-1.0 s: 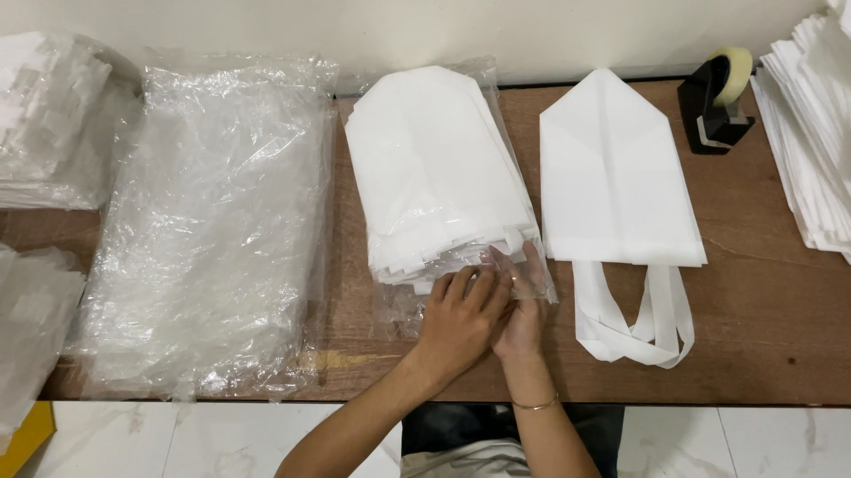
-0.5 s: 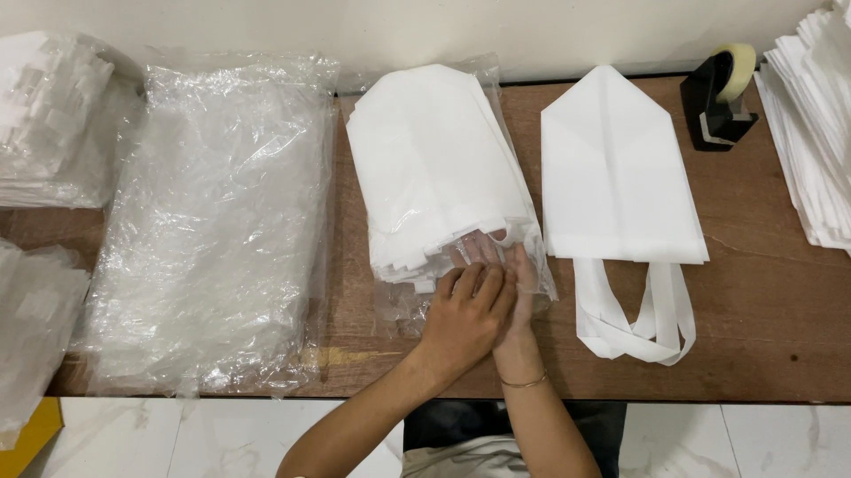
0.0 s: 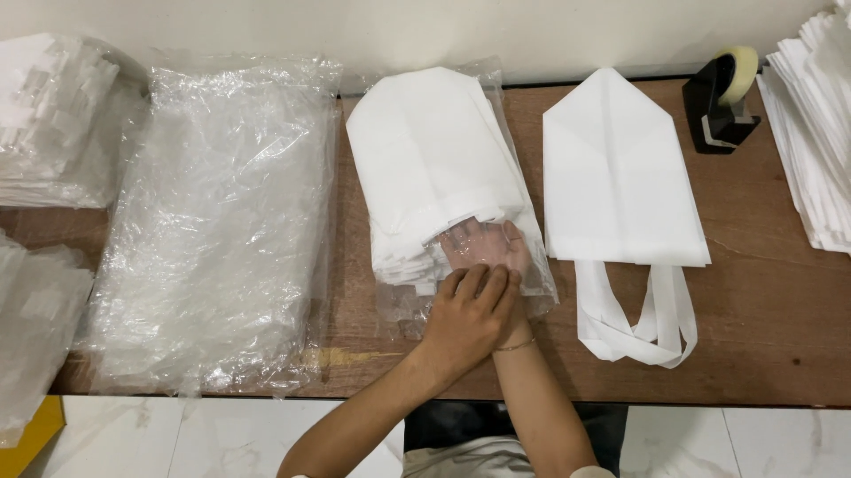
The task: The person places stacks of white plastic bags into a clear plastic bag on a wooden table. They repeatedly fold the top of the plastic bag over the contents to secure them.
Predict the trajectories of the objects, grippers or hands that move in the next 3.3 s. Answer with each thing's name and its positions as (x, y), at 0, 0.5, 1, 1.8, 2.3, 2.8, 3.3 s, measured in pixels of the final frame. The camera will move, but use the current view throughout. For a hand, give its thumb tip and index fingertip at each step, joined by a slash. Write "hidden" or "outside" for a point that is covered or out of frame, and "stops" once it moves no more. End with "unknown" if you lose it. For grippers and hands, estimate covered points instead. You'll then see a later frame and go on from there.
left hand: (506, 293)/(515, 279) (505, 296)/(508, 289) (482, 300)/(482, 302) (475, 304)/(474, 307) (342, 135)/(344, 151) (357, 65)/(356, 77) (353, 76)/(368, 93)
right hand: (481, 231)/(470, 220) (453, 250)/(447, 240) (441, 267)/(435, 256) (460, 317)/(466, 324) (565, 125)/(550, 122) (498, 65)/(492, 71) (500, 70)/(495, 70)

